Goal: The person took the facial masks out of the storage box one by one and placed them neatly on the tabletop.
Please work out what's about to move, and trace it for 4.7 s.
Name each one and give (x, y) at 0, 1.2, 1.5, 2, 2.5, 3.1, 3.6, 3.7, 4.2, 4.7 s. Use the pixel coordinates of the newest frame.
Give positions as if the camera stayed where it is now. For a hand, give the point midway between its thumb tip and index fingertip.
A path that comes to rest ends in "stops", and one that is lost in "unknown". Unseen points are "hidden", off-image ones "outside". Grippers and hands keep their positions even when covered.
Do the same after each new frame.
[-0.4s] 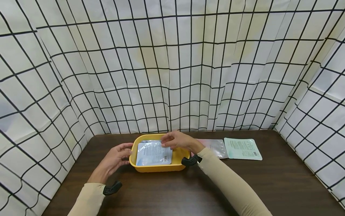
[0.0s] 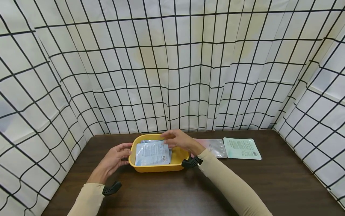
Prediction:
light blue facial mask packet with barcode: (153, 154) (154, 153) (154, 153) (154, 151) (157, 148) (162, 143) (171, 141) (173, 141) (185, 144) (195, 148)
right hand: (156, 139) (156, 149) (156, 147) (156, 144) (161, 139) (167, 134) (175, 132) (177, 133) (190, 136) (200, 141)

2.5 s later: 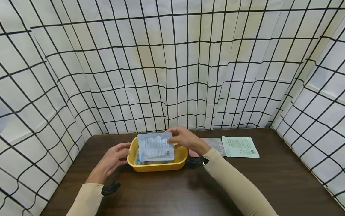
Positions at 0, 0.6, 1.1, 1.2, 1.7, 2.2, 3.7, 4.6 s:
light blue facial mask packet with barcode: (156, 147) (161, 142) (169, 140) (171, 141) (184, 143) (193, 147) (211, 169) (209, 171)
right hand: (159, 139) (165, 134) (174, 132) (175, 132) (188, 135) (198, 140) (213, 157) (212, 158)

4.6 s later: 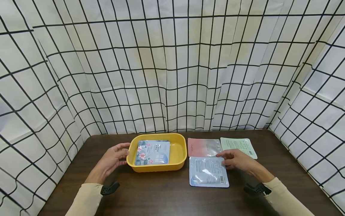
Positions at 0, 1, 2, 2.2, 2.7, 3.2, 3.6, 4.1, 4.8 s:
right hand: (211, 159) (212, 152) (195, 141) (189, 140) (177, 137) (168, 139) (162, 139) (159, 140) (155, 141)

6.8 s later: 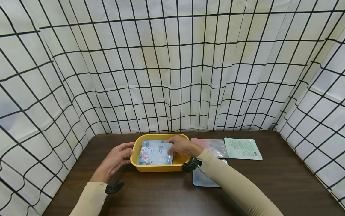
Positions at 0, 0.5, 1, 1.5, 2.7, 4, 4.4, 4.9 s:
blue floral facial mask packet: (156, 153) (156, 153) (155, 152) (157, 149) (183, 139) (216, 155) (233, 162) (249, 167)
right hand: (159, 149) (159, 150) (158, 147) (160, 142) (188, 133) (221, 147) (237, 153) (252, 158)

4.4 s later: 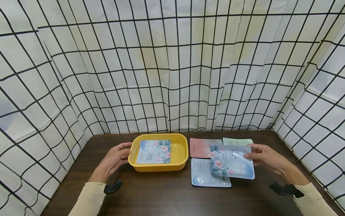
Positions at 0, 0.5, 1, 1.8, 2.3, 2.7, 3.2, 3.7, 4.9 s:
blue floral facial mask packet: (232, 161) (247, 167) (247, 169) (247, 172) stops
right hand: (235, 153) (250, 158) unknown

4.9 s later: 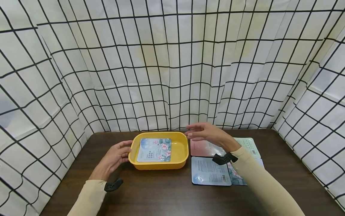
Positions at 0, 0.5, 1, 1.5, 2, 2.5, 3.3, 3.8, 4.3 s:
right hand: (180, 131) (169, 134) (164, 138) (161, 140) (160, 142) (158, 143) (154, 146) (153, 146) (156, 141)

